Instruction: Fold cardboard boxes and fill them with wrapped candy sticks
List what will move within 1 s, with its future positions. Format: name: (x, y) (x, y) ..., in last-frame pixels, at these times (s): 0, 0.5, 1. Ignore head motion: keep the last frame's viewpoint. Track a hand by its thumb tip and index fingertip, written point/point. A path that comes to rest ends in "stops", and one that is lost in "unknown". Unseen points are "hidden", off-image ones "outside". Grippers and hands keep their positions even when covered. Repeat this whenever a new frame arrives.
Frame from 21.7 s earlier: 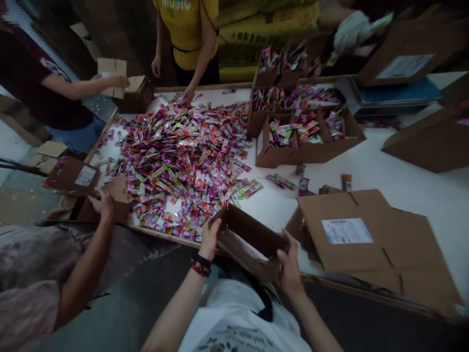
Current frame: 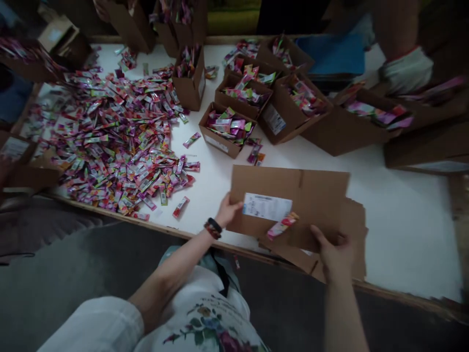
brown cardboard box with white label: (288, 205) (193, 188) (199, 213)
left hand: (241, 203)/(238, 193) (152, 178)/(160, 182) (180, 204)/(184, 203)
right hand: (297, 224)/(314, 223) (224, 191)/(237, 188) (219, 228)/(237, 202)

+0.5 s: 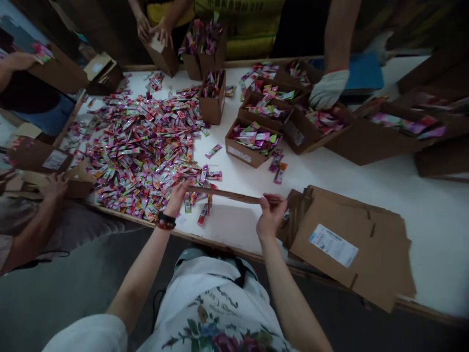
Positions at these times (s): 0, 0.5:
brown cardboard box with white label: (229, 196) (236, 220)
left hand: (191, 186)/(195, 190) (215, 210)/(216, 210)
right hand: (261, 199)/(272, 196) (261, 235)/(274, 210)

